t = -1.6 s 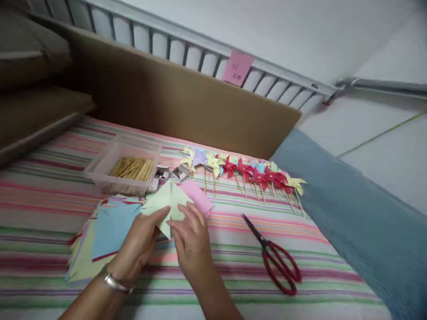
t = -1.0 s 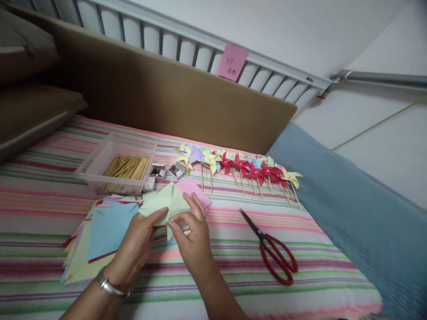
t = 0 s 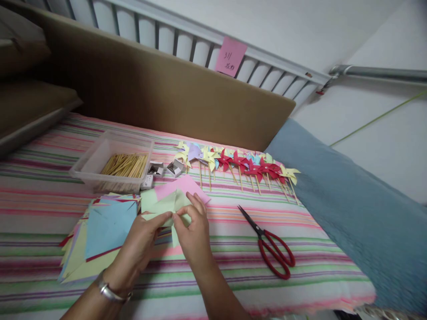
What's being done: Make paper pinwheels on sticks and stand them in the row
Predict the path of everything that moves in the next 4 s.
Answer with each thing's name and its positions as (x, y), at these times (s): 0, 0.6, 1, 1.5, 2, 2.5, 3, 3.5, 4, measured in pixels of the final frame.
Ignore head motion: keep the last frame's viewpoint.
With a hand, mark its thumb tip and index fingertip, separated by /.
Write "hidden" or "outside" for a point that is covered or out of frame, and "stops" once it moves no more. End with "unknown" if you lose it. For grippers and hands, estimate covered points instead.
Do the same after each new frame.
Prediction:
light green paper pinwheel: (172, 210) (173, 208) (173, 209) (173, 217) (179, 217) (170, 212) (162, 207) (172, 212) (173, 214)
left hand: (175, 210)/(175, 217) (172, 208)/(175, 212) (182, 216)/(179, 203) (176, 218)/(174, 208) (182, 217)/(182, 208) (172, 211)/(170, 209) (162, 208)/(165, 204) (175, 218)/(172, 219) (178, 220)/(174, 223)
right hand: (178, 215)/(176, 218) (180, 215)/(177, 218) (181, 214)/(179, 216) (183, 211)/(192, 193) (182, 217)/(186, 196) (182, 213)/(190, 195) (174, 224)/(166, 225) (178, 222)/(176, 225) (181, 222)/(178, 224)

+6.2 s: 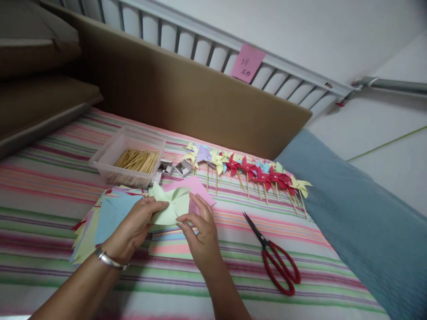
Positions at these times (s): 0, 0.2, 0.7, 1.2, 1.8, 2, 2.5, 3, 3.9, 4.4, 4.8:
light green paper pinwheel: (170, 204) (175, 207) (179, 214) (179, 216) (189, 237) (188, 237) (195, 220) (187, 217) (172, 207) (179, 213) (180, 214)
left hand: (171, 203)/(164, 207) (177, 208)/(175, 209) (185, 213)/(176, 219) (183, 217)/(176, 221) (188, 239)/(186, 243) (189, 239)/(188, 243) (196, 221)/(198, 216) (190, 217)/(191, 214) (175, 208)/(176, 205) (183, 215)/(184, 211) (185, 217)/(187, 213)
right hand: (184, 221)/(177, 221) (182, 218)/(179, 220) (184, 217)/(184, 220) (184, 220)/(185, 223) (193, 239)/(189, 205) (194, 239)/(188, 205) (197, 217)/(201, 197) (191, 217)/(196, 199) (187, 224)/(179, 221) (185, 220)/(184, 224) (188, 221)/(187, 225)

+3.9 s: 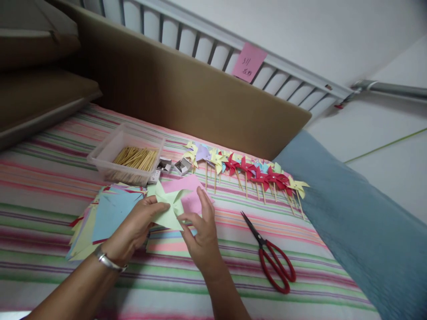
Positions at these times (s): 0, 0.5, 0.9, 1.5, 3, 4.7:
light green paper pinwheel: (171, 204) (178, 211) (178, 212) (179, 212) (107, 170) (91, 167)
left hand: (174, 206)/(175, 203) (182, 213)/(183, 209) (184, 215)/(186, 211) (184, 214)/(184, 214) (108, 173)/(97, 179) (93, 170)/(96, 169)
right hand: (185, 222)/(178, 219) (183, 218)/(182, 222) (187, 219)/(185, 223) (188, 220)/(187, 221) (181, 206)/(180, 206) (154, 164)/(158, 162)

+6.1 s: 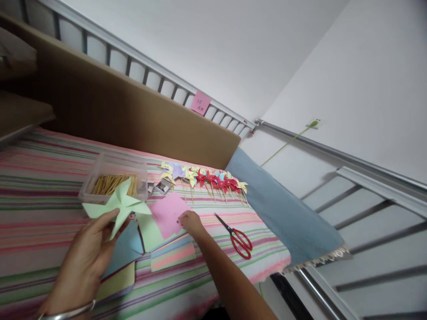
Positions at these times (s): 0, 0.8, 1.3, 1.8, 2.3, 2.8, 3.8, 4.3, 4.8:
light green paper pinwheel: (121, 206) (151, 212) (168, 215) (170, 216) (170, 216) (172, 215) (177, 225) stops
left hand: (121, 210)/(118, 203) (153, 214)/(152, 211) (171, 215)/(167, 217) (172, 216)/(169, 216) (174, 216)/(170, 216) (176, 214)/(172, 218) (183, 225)/(180, 220) (182, 222)/(180, 218) (184, 221)/(181, 217)
right hand: (178, 216)/(179, 218) (181, 220)/(179, 222) (192, 214)/(191, 216) (199, 209)/(198, 213) (195, 211)/(194, 216) (192, 211)/(192, 218) (183, 229)/(182, 230) (180, 228)/(179, 228) (183, 227)/(182, 229)

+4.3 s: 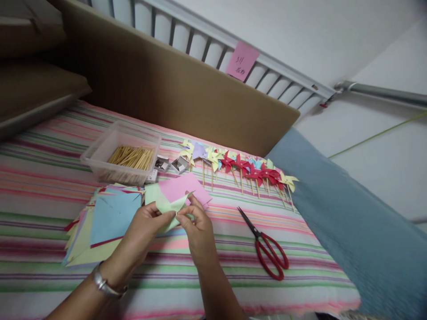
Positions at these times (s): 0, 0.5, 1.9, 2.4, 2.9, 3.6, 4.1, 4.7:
light green paper pinwheel: (171, 209) (174, 207) (184, 209) (183, 212) (180, 213) (180, 213) (181, 215) (175, 204)
small metal pin: (176, 213) hidden hidden (185, 215) (185, 216) (184, 213) (179, 209) (175, 204)
right hand: (179, 216)/(177, 214) (182, 215)/(180, 217) (181, 214)/(188, 215) (183, 213)/(189, 214) (187, 216)/(189, 216) (188, 217)/(188, 214) (189, 210)/(185, 208) (187, 213)/(188, 202)

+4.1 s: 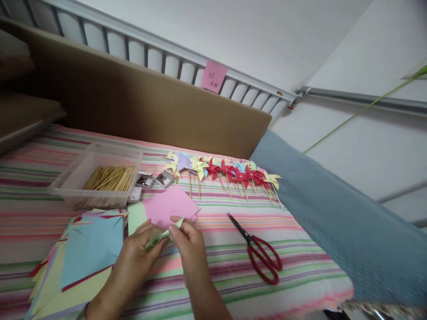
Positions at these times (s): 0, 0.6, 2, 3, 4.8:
light green paper pinwheel: (163, 235) (157, 224) (160, 228) (165, 233) (2, 196)
left hand: (168, 238)/(170, 239) (160, 224)/(160, 219) (163, 229)/(161, 222) (163, 238)/(171, 222) (15, 198)/(14, 193)

